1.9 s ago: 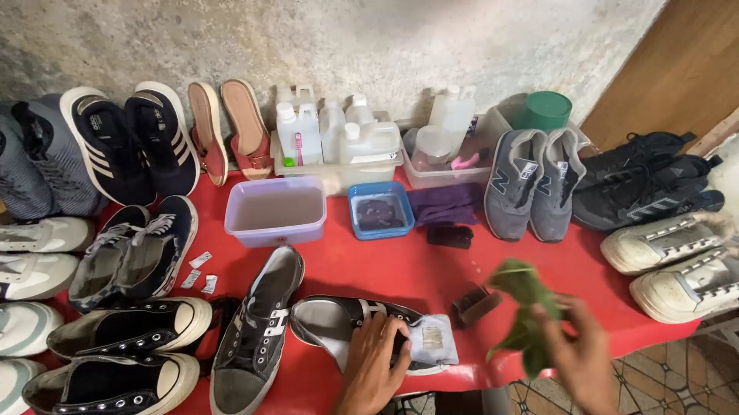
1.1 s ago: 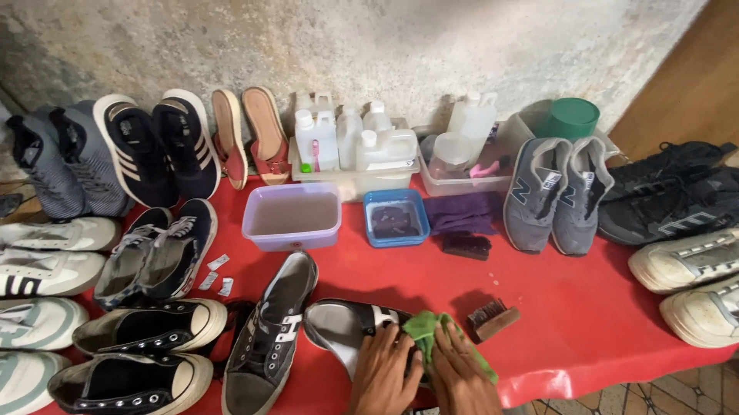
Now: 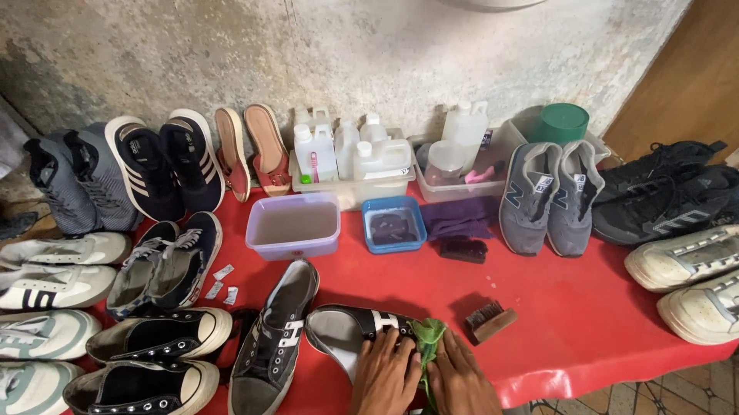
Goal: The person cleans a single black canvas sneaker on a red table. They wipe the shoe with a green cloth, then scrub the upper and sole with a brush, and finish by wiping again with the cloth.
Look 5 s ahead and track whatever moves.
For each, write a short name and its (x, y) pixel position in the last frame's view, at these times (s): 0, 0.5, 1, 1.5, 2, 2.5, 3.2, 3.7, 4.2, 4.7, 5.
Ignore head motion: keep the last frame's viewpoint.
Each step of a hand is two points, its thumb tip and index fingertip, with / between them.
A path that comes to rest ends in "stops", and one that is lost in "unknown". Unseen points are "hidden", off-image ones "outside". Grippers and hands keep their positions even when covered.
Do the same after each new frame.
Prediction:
green cloth: (430, 346) (424, 349) (425, 352) (421, 360) (427, 359) (432, 341) (429, 365) (430, 335) (519, 366) (570, 311) (569, 318)
left hand: (417, 356)/(408, 355) (414, 362)/(408, 344) (413, 366)/(407, 355) (417, 370)/(405, 352) (411, 366)/(411, 353) (414, 366)/(412, 336) (413, 352)/(412, 330) (414, 352)/(412, 331) (439, 378)/(429, 339) (425, 380)/(412, 329) (425, 371)/(418, 339)
right hand: (429, 364)/(439, 336) (432, 380)/(424, 350) (417, 379)/(422, 351) (408, 390)/(416, 353) (425, 378)/(426, 343) (428, 357)/(444, 323) (436, 372)/(430, 344) (433, 351)/(439, 320) (559, 363)/(569, 342) (545, 331)/(566, 303) (453, 361)/(476, 330)

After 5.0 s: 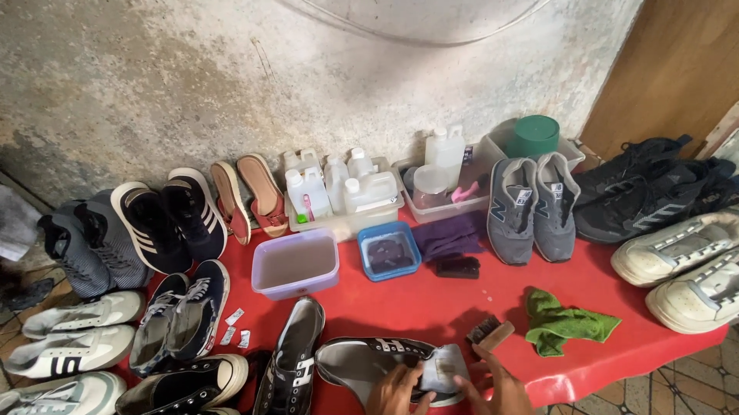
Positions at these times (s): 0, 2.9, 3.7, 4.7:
black canvas sneaker with white H logo: (381, 365) (368, 372) (371, 353) (373, 349)
left hand: (432, 393)/(422, 362) (410, 404)/(364, 379) (364, 374)/(353, 339) (349, 377)/(347, 329)
right hand: (457, 381)/(475, 347) (413, 337)/(411, 332) (423, 317)/(411, 322) (424, 337)/(425, 331)

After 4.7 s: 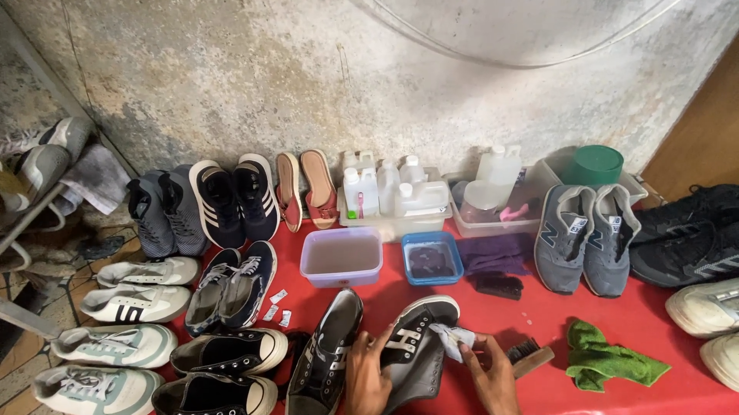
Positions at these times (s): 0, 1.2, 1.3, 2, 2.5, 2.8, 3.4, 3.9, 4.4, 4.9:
brown wooden shoe brush: (529, 357) (529, 357) (529, 357) (496, 300) (418, 252) (415, 246) (417, 264) (433, 376) (428, 395) (434, 399)
left hand: (385, 372)/(389, 325) (427, 381)/(407, 327) (427, 381)/(407, 326) (433, 383)/(406, 325) (398, 343)/(406, 328) (406, 345)/(406, 327) (421, 368)/(404, 330) (416, 369)/(408, 330) (413, 370)/(409, 333) (414, 387)/(410, 333)
right hand: (465, 346)/(465, 341) (508, 325)/(514, 310) (518, 340)/(532, 320) (495, 326)/(520, 293) (420, 271)/(425, 242) (415, 261)/(422, 238) (424, 280)/(428, 250) (423, 389)/(439, 355) (420, 387)/(440, 354) (439, 374)/(454, 361)

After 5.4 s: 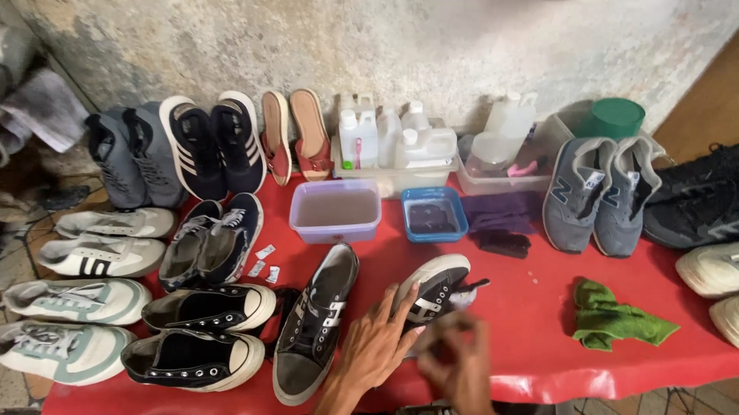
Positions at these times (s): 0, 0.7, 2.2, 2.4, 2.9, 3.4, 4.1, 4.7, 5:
brown wooden shoe brush: (436, 342) (430, 346) (439, 342) (450, 333) (448, 334) (450, 330) (426, 356) (435, 344) (435, 344)
right hand: (441, 329)/(452, 319) (407, 354)/(423, 330) (431, 329)/(452, 311) (428, 331)/(446, 313) (427, 347)/(444, 319) (437, 353)/(447, 320) (409, 375)/(416, 350) (414, 356)/(428, 332) (418, 360)/(422, 336)

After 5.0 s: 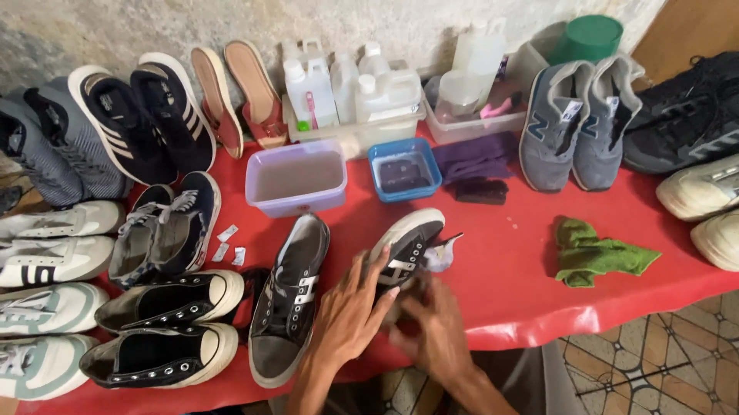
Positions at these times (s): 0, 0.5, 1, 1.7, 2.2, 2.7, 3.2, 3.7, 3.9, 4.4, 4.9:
brown wooden shoe brush: (409, 307) (409, 308) (414, 296) (412, 305) (405, 319) (412, 300) (415, 296) (398, 324) (392, 326) (399, 329) (405, 326)
right hand: (392, 326)/(395, 301) (389, 330)/(395, 303) (390, 320)/(402, 295) (410, 301)/(419, 279) (398, 318)/(407, 295) (408, 296)/(424, 271) (393, 307)/(405, 289) (377, 352)/(380, 316) (379, 357)/(375, 324) (387, 359)/(383, 331) (401, 361)/(391, 331)

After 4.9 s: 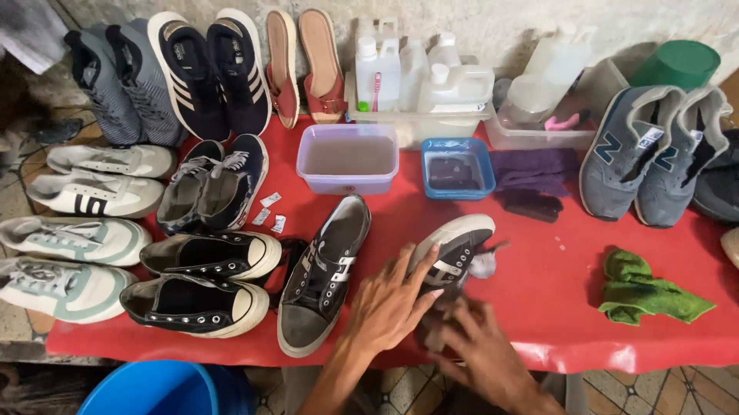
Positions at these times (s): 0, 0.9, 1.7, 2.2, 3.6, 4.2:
brown wooden shoe brush: (440, 323) (448, 305) (447, 304) (444, 304) (461, 140) (491, 174)
right hand: (429, 357)/(426, 325) (433, 320)/(437, 295) (432, 310)/(443, 291) (428, 317)/(438, 295) (446, 151)/(445, 147) (471, 185)/(478, 170)

